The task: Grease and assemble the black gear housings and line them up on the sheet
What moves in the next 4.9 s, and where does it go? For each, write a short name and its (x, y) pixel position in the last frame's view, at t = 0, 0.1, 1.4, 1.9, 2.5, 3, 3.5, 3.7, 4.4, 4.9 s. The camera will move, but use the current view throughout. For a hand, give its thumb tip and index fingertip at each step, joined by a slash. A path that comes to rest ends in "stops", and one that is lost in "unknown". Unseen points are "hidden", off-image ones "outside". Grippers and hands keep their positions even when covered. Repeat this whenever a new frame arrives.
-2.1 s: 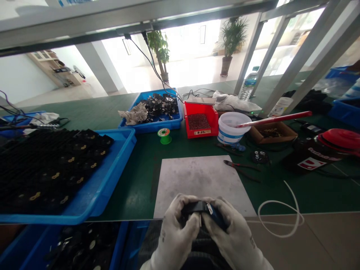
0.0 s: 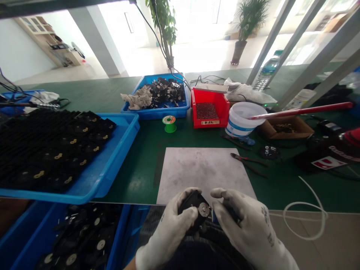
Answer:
black gear housing with silver motor: (195, 208) (195, 208) (194, 211) (194, 218) (181, 201) (179, 207) stops
blue 9V battery: (224, 211) (224, 212) (216, 206) (214, 212) (209, 209) (204, 206) (203, 208) (203, 208) stops
left hand: (198, 206)/(199, 191) (199, 207)/(200, 192) (197, 215)/(199, 193) (210, 238)/(204, 200) (185, 204)/(185, 183) (184, 211)/(186, 188) (184, 213)/(187, 190) (183, 214)/(187, 190) (184, 212)/(186, 190) (184, 210)/(187, 188)
right hand: (217, 199)/(213, 196) (215, 199)/(211, 196) (205, 217)/(202, 200) (202, 226)/(196, 205) unknown

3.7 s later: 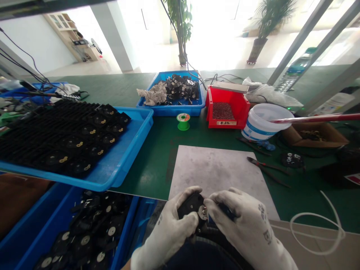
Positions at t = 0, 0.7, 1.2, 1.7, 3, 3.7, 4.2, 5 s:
right hand: (210, 198)/(212, 210) (209, 195)/(212, 208) (209, 196)/(212, 206) (211, 193)/(215, 209) (210, 205)/(212, 196) (212, 203)/(214, 210) stops

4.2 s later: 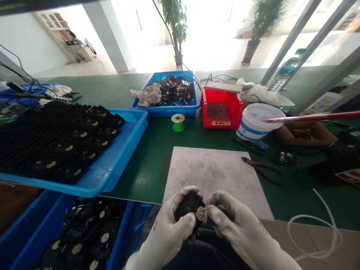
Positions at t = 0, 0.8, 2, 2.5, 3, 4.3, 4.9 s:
black gear housing with silver motor: (192, 209) (191, 207) (205, 187) (203, 183) (203, 185) (202, 186) (197, 198)
blue 9V battery: (219, 212) (220, 210) (231, 192) (226, 189) (225, 190) (227, 191) (228, 207)
left hand: (196, 213)/(196, 192) (195, 211)/(195, 190) (208, 190)/(210, 174) (208, 186)/(207, 173) (207, 186)/(207, 173) (206, 189)/(208, 174) (203, 198)/(199, 181)
right hand: (208, 204)/(207, 211) (207, 203)/(208, 211) (219, 183)/(221, 189) (215, 181)/(217, 188) (216, 181)/(217, 187) (217, 184)/(217, 192) (215, 201)/(213, 202)

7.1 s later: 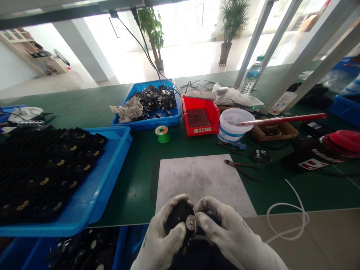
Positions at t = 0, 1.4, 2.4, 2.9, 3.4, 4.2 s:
blue 9V battery: (209, 218) (208, 219) (209, 218) (209, 217) (216, 225) (211, 220)
right hand: (196, 215)/(197, 220) (196, 215)/(195, 219) (197, 214)/(197, 218) (197, 213)/(197, 218) (205, 199)/(213, 217) (203, 206)/(206, 217)

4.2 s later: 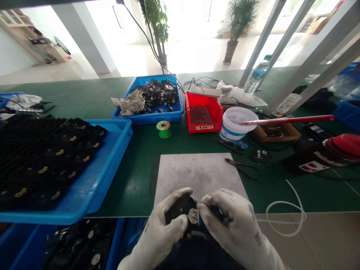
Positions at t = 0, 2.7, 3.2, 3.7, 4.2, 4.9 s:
blue 9V battery: (210, 215) (213, 222) (212, 221) stops
right hand: (203, 201)/(206, 212) (200, 213)/(205, 220) stops

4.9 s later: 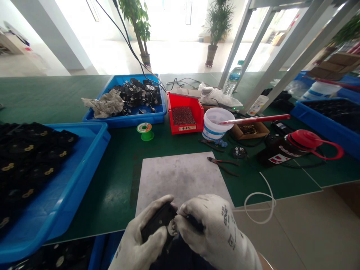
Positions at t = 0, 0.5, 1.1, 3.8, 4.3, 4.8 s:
right hand: (179, 216)/(184, 224) (180, 216)/(183, 222) (176, 227)/(181, 213) (183, 220)/(180, 214) stops

